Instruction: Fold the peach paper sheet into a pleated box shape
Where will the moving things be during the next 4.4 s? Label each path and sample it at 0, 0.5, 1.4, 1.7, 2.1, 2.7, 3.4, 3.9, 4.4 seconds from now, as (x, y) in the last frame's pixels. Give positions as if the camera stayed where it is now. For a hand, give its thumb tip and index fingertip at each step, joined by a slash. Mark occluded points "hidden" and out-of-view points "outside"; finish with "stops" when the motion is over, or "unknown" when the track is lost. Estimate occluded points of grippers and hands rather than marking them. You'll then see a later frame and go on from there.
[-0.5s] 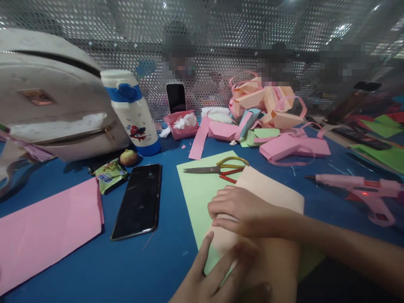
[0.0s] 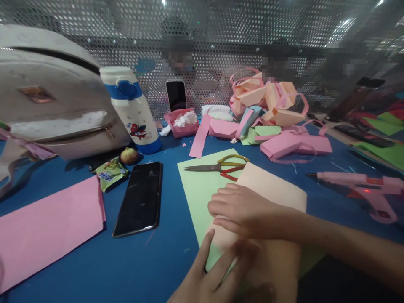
peach paper sheet: (262, 234) (261, 232) (263, 227) (263, 227) (262, 228) (259, 225) (267, 216) (278, 221) (297, 230)
white tissue: hidden hidden hidden hidden hidden hidden hidden (216, 99) (212, 73)
left hand: (246, 291)/(273, 280) (239, 289)/(269, 281) (237, 282)/(249, 258) (231, 277)/(249, 259) (233, 278)/(249, 258) (245, 299)/(278, 294) outside/(308, 285) unknown
right hand: (214, 220)/(220, 221) (229, 216)/(214, 214) (235, 231)/(217, 226) (233, 227)/(215, 225) (232, 228)/(216, 224) outside/(269, 254) (222, 93)/(215, 87) (198, 82)/(198, 77) (224, 47)/(215, 53)

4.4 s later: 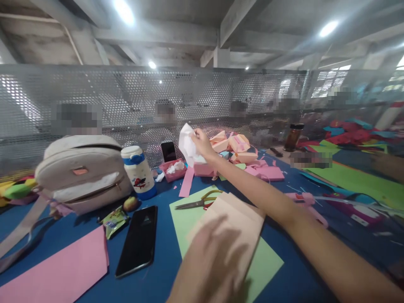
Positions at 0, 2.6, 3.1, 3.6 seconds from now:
white tissue: (189, 145) hidden hidden (243, 275)

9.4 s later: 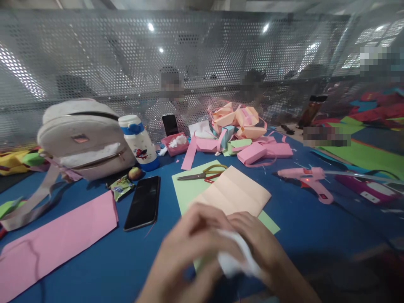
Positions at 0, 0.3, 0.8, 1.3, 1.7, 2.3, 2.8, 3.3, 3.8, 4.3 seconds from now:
peach paper sheet: (230, 202) (230, 205) (228, 197) (231, 199) (232, 206) (228, 219) (233, 211) (222, 211) (221, 211) (224, 213)
white tissue: (239, 254) (180, 142) (180, 140) (181, 142) (179, 141) stops
left hand: (211, 226)/(229, 233) (178, 147)/(182, 147) (180, 143)/(178, 138) (184, 147)/(183, 141) (189, 151)/(193, 151) (217, 198)/(213, 185) (221, 203)/(213, 190) (204, 196)/(203, 207) (203, 196)/(205, 197) (207, 201)/(208, 211)
right hand: (228, 237)/(220, 232) (228, 236)/(220, 231) (231, 236)/(221, 231) (230, 237)/(221, 231) (230, 237)/(221, 234) (246, 252)/(233, 251) (236, 189)/(228, 170) (228, 200)/(219, 178) (230, 201)/(219, 182) (229, 202)/(221, 184)

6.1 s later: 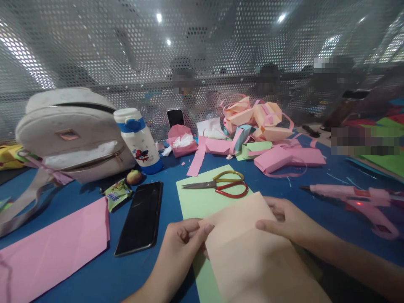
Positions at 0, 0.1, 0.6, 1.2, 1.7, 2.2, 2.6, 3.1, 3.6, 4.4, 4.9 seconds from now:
peach paper sheet: (254, 255) (256, 255) (260, 267) (260, 269) (259, 270) (260, 272) (253, 263) (253, 260) (253, 257) (243, 249) (227, 234)
left hand: (216, 223)/(211, 249) (215, 220)/(211, 245) (212, 219)/(210, 231) (214, 222)/(211, 236) (213, 222)/(213, 236) (215, 225)/(209, 245) (208, 217)/(202, 238) (203, 215)/(206, 220) (202, 214)/(205, 216) (194, 203)/(192, 206) (183, 203)/(184, 196)
right hand: (254, 224)/(243, 210) (254, 214)/(250, 211) (256, 207)/(258, 207) (257, 202)/(263, 207) (259, 200)/(269, 209) (260, 200)/(263, 205) (255, 206)/(255, 212) (254, 208)/(267, 219) (256, 209)/(277, 222) (264, 215)/(273, 225) (256, 223)/(253, 223)

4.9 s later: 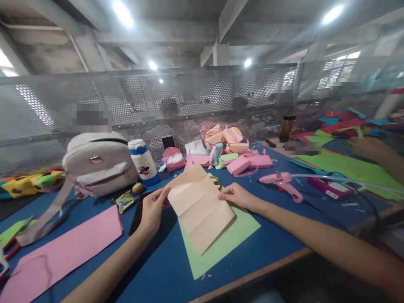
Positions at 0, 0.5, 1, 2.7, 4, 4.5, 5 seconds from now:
peach paper sheet: (201, 207) (198, 200) (194, 196) (210, 213) (223, 224) (220, 213) (228, 228)
left hand: (174, 187)/(175, 190) (170, 186)/(171, 187) (164, 185)/(165, 184) unknown
right hand: (216, 197)/(220, 204) (216, 190)/(228, 201) (216, 190)/(227, 200) (216, 194)/(212, 190) (220, 178)/(222, 178) (227, 172)/(227, 171) (225, 182)/(228, 183)

